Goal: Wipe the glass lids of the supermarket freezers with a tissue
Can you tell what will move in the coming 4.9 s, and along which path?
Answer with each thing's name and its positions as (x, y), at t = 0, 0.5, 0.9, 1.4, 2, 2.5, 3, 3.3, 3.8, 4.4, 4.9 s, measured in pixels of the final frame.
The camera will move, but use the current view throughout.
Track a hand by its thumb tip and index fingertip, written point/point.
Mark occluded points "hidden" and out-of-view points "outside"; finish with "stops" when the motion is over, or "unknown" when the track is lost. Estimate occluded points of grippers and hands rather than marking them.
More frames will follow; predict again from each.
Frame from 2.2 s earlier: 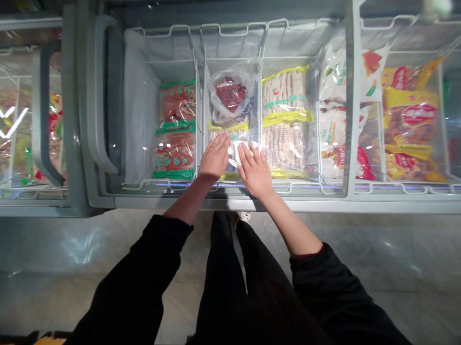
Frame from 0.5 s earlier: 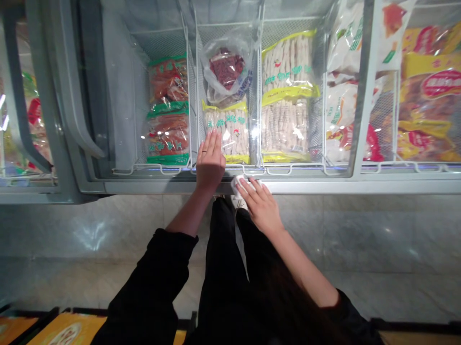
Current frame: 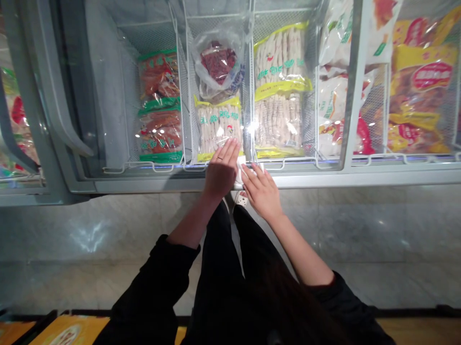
white tissue: (247, 174) (261, 171) (265, 165) (310, 167) (295, 175) (304, 169) (270, 147) (289, 113) (286, 96) (267, 73) (271, 61)
left hand: (231, 163)/(242, 143) (244, 168)/(254, 149) (244, 169)/(253, 150) (244, 169)/(254, 148) (281, 166)/(295, 149) (275, 169)/(293, 150) (244, 129)/(252, 106) (243, 118)/(248, 96) stops
right hand: (247, 185)/(239, 171) (258, 187)/(252, 172) (262, 182)/(257, 167) (297, 182)/(298, 167) (289, 188)/(284, 176) (299, 183)/(296, 168) (272, 163)/(265, 145) (275, 134)/(276, 113) (271, 114)/(275, 94) (258, 94)/(258, 76) (262, 83)/(260, 66)

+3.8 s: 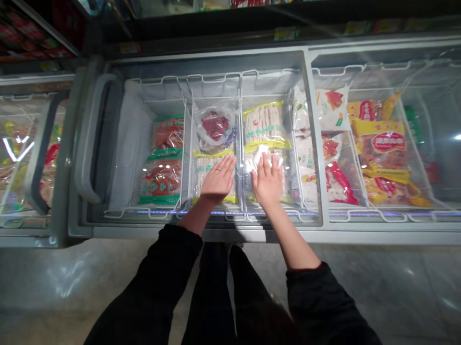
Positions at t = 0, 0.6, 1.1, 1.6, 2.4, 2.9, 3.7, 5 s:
white tissue: (264, 161) (248, 144) (251, 135) (253, 127) (233, 134) (239, 118) (250, 94) (230, 71)
left hand: (230, 175)/(236, 159) (229, 175)/(236, 160) (230, 176)/(236, 159) (229, 175)/(236, 159) (216, 126)/(222, 104) (220, 110)/(223, 94) stops
right hand: (253, 173)/(255, 158) (242, 159)/(242, 145) (245, 150)/(244, 137) (248, 142)/(247, 127) (234, 145)/(230, 133) (236, 129)/(235, 118) (242, 106)/(243, 97) (228, 84)/(227, 77)

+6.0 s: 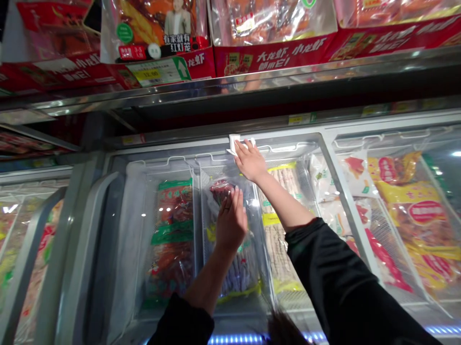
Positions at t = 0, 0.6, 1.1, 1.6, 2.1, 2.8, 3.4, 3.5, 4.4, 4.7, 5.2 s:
white tissue: (240, 146) (244, 153) (269, 152) (271, 151) (283, 149) (318, 137) (323, 154) (310, 164) (307, 175) (291, 177) (285, 193)
left hand: (240, 209)/(241, 189) (234, 176)/(233, 160) (249, 178)/(249, 162) (253, 180)/(257, 164) (251, 180)/(256, 164) (280, 169)/(285, 151) (278, 169)/(285, 152) (278, 169)/(284, 152) (263, 185)/(267, 167) (267, 207)/(272, 189) (268, 207)/(273, 190)
right hand: (237, 159)/(234, 146) (245, 163)/(239, 150) (268, 161)/(265, 149) (269, 162)/(266, 148) (282, 160)/(278, 147) (313, 151)/(309, 138) (316, 166)/(312, 152) (311, 175)/(304, 160) (300, 188)/(293, 171) (289, 195)/(283, 177) (279, 203)/(270, 183)

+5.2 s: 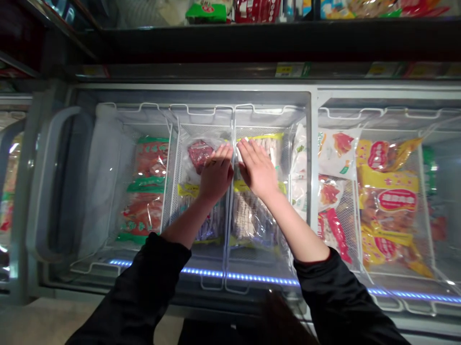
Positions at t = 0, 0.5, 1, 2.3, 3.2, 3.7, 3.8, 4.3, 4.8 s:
white tissue: (249, 153) (246, 160) (257, 158) (268, 198) (256, 214) (253, 224) (257, 234) (258, 254) (270, 256)
left hand: (229, 165)/(238, 149) (229, 165)/(238, 147) (229, 166)/(237, 149) (223, 190)/(231, 169) (217, 223)/(217, 203) (216, 224)/(220, 204) (217, 224)/(220, 202) (223, 223)/(220, 198) (217, 233)/(225, 212)
right hand: (241, 162)/(236, 140) (241, 168)/(238, 149) (245, 165)/(243, 146) (254, 204)/(260, 182) (246, 227)/(244, 206) (241, 237)/(240, 215) (243, 245)/(245, 221) (244, 260)/(248, 237) (255, 265)/(260, 242)

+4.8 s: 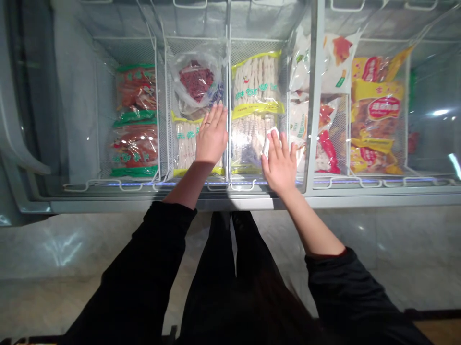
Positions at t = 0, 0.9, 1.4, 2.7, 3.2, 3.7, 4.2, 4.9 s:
white tissue: (274, 143) (279, 152) (299, 153) (291, 140) (293, 135) (293, 119) (292, 102) (312, 64)
left hand: (221, 131)/(227, 109) (232, 162)/(235, 139) (269, 163)/(272, 143) (265, 161)/(271, 143) (267, 162)/(270, 144) (268, 163)/(271, 144) (268, 164)/(275, 140) (273, 85)/(280, 60)
right hand: (260, 156)/(265, 134) (262, 166)/(263, 144) (282, 164)/(284, 144) (284, 152)/(280, 131) (285, 146)/(281, 125) (285, 130)/(281, 110) (283, 114)/(280, 93) (296, 80)/(297, 60)

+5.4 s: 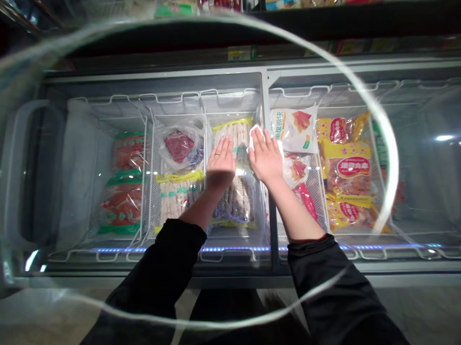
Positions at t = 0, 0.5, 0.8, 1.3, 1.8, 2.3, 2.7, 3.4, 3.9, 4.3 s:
white tissue: (261, 140) (254, 134) (253, 158) (255, 147) (255, 128) (264, 106) (261, 98) (254, 104) (256, 102) (254, 83)
left hand: (230, 157)/(233, 138) (230, 157)/(232, 140) (231, 157)/(232, 138) (231, 156)/(231, 139) (230, 156)/(230, 139) (229, 155)/(231, 140) (230, 157)/(237, 138) (225, 143)/(230, 124) (224, 110)/(223, 96) (224, 110)/(223, 96)
right hand: (249, 151)/(250, 133) (241, 142)/(243, 123) (242, 167)/(240, 148) (241, 156)/(237, 139) (245, 138)/(242, 121) (251, 115)/(251, 99) (249, 104)/(251, 89) (240, 107)/(241, 93) (235, 107)/(232, 93) (237, 86)/(242, 73)

